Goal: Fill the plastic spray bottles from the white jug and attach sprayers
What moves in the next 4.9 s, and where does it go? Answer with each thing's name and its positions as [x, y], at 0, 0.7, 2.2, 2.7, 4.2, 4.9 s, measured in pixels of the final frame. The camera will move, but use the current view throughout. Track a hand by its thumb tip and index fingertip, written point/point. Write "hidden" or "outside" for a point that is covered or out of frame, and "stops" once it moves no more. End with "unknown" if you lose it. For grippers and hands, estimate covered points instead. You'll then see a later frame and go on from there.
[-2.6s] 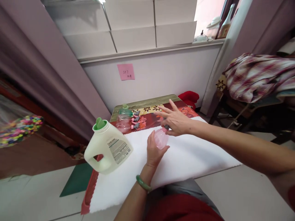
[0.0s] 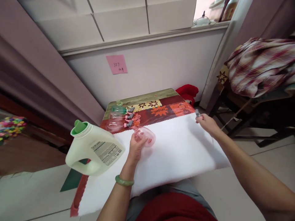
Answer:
white jug with green spout: [94, 150] [94, 150] hidden [101, 149] [119, 136] [105, 154]
clear pink plastic bottle: [145, 137] [150, 127] [152, 127] stops
grey and pink trigger sprayer: [198, 115] [190, 124] stops
left hand: [148, 136]/[142, 131] [157, 132]/[144, 122] unknown
right hand: [196, 118]/[198, 118] [192, 128]/[194, 123] [120, 147]/[124, 135] [122, 148]/[125, 136] [126, 142]/[126, 131] [130, 136]/[130, 135]

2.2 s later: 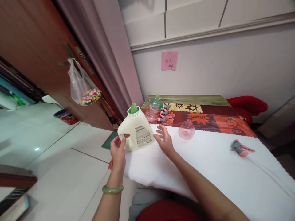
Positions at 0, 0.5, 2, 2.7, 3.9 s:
white jug with green spout: hidden [137, 129] [154, 125] [141, 135] [145, 126]
right hand: [155, 135]/[159, 126] [155, 136]/[158, 126] [162, 133]/[163, 123] [166, 129]/[164, 128] [174, 125]/[171, 125]

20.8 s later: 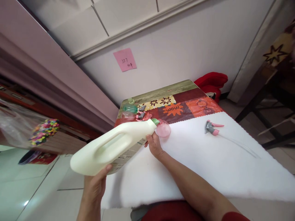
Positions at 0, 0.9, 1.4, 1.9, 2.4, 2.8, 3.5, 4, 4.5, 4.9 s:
white jug with green spout: [114, 148] [121, 146] [113, 146] [106, 147] stops
clear pink plastic bottle: [164, 130] [164, 130] [164, 130] [164, 130] [164, 130] [163, 128] [166, 130] [167, 132] [162, 131] [156, 139]
grey and pink trigger sprayer: [212, 128] [212, 128] [212, 128] [212, 128] [212, 128] [211, 128] [205, 98] [172, 97] [167, 106] [161, 116]
left hand: [112, 160]/[102, 147] [107, 149]/[103, 148] unknown
right hand: [146, 134]/[145, 133] [137, 146]/[137, 134] [139, 139]/[138, 139] [140, 139]/[138, 140] [159, 129]/[157, 130] [212, 130]/[215, 127] [203, 112]/[201, 108] [163, 112]/[169, 106] [159, 119]/[163, 112] [153, 128]/[156, 121]

